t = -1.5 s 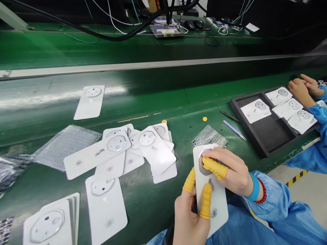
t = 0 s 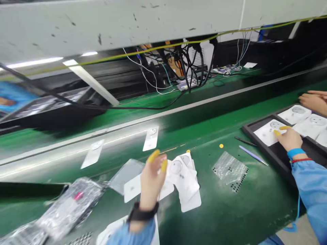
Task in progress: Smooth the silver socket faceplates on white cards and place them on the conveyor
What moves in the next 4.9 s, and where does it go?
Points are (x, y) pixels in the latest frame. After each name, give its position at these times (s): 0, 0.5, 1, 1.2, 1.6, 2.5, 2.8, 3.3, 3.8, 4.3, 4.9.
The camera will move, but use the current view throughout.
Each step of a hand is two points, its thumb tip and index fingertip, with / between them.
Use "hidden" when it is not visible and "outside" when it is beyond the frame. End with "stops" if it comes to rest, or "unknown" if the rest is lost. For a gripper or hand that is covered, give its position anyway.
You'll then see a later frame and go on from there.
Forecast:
white card with silver faceplate: (151, 138) (177, 158) (212, 185) (226, 196) (230, 199) (229, 201) (223, 200) (233, 204) (234, 200) (235, 211) (214, 199)
clear sheet of black dot stickers: (230, 171) (229, 166) (236, 169) (234, 173) (235, 181) (236, 183) (240, 182) stops
right hand: (273, 125)/(273, 129) (234, 181)/(231, 169) (242, 183)/(237, 178) (248, 185)/(238, 187) (230, 199)/(227, 198) (227, 202)/(227, 208) (236, 189)/(232, 191) (238, 193)/(234, 192) (237, 195)/(231, 192) (242, 208)/(230, 201) (241, 152)/(239, 153)

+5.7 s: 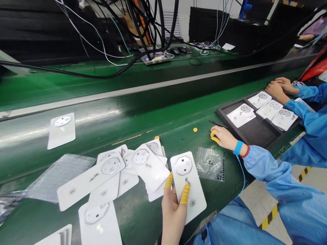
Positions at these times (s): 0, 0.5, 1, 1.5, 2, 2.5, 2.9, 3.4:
white card with silver faceplate: (188, 186) (187, 188) (190, 186) (205, 187) (208, 201) (208, 203) (208, 204) (211, 196)
left hand: (188, 182)/(172, 172) (188, 184)/(173, 173) (188, 183)/(176, 172) (206, 183)/(195, 170) (208, 201)/(195, 183) (208, 208)/(193, 186) (206, 202)/(197, 183) (213, 198)/(197, 168)
right hand: (212, 138)/(211, 138) (215, 137)/(212, 138) (218, 132)/(216, 134) (208, 157)/(203, 160) (211, 179)/(198, 180) (212, 188)/(198, 185) (217, 190)/(199, 188) (212, 188)/(199, 176)

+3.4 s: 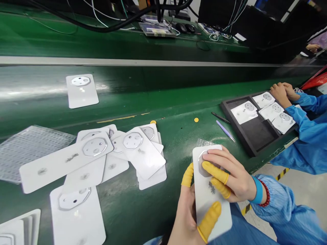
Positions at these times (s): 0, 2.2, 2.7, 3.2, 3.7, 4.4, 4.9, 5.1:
white card with silver faceplate: (212, 191) (244, 113) stops
white card with silver faceplate: (82, 91) (101, 80) (124, 81) (155, 107) (216, 156) (210, 157) (207, 163) (206, 162)
clear sheet of black dot stickers: (206, 144) (206, 144) (210, 152) (221, 160) (201, 156) (200, 158) (198, 161) (197, 159)
left hand: (218, 194)/(199, 161) (125, 96)/(119, 92) (129, 75)/(123, 71) unknown
right hand: (216, 183)/(203, 170) (241, 109)/(243, 104) (210, 154)/(210, 145) (211, 156)/(206, 143) (206, 164)/(201, 163) (207, 168)/(202, 165) (212, 172)/(202, 168) (205, 170)/(199, 167)

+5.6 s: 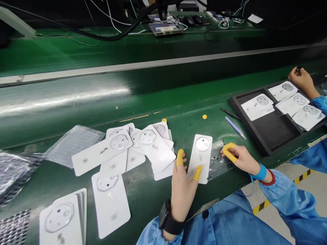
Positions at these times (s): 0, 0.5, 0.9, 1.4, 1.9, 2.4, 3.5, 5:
white card with silver faceplate: (200, 159) (200, 158) (200, 158) (214, 172) (210, 174) (210, 176) (213, 179) (213, 185)
clear sheet of black dot stickers: (220, 159) (224, 154) (233, 147) stops
left hand: (197, 166)/(185, 153) (207, 166)/(200, 159) (202, 162)/(196, 150) (216, 182)/(206, 163) (214, 185)/(198, 166) (215, 180)/(205, 166) (216, 185)/(208, 168) (213, 183)/(205, 166)
right hand: (225, 152)/(223, 152) (236, 166)/(229, 162) (238, 152)/(234, 151) (224, 164)/(216, 162) (224, 169)/(211, 159) (219, 170)/(212, 166) (222, 177)/(216, 174) (218, 180)/(212, 173)

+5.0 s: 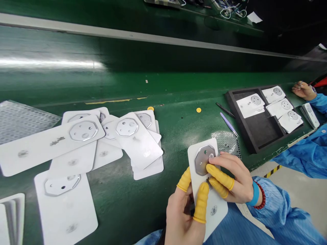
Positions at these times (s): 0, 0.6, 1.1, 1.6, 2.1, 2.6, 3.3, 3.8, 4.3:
white card with silver faceplate: (208, 187) (171, 171) (178, 179) (187, 188) (197, 198) (199, 209) (199, 207) (201, 208) (200, 205)
left hand: (209, 185)/(198, 165) (169, 167)/(154, 151) unknown
right hand: (214, 182)/(208, 173) (197, 133)/(193, 130) (180, 122)/(178, 122) (182, 129)/(180, 128) (198, 167)/(186, 170) (201, 179)/(190, 180) (201, 202)/(190, 175) (203, 208)/(193, 180) (204, 204)/(195, 180)

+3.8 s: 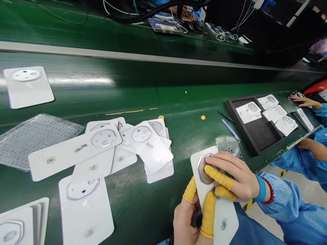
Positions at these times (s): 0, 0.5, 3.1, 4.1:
right hand: (218, 196)/(206, 174) (217, 195)/(207, 175) (224, 171)/(224, 145) (219, 172)/(208, 176)

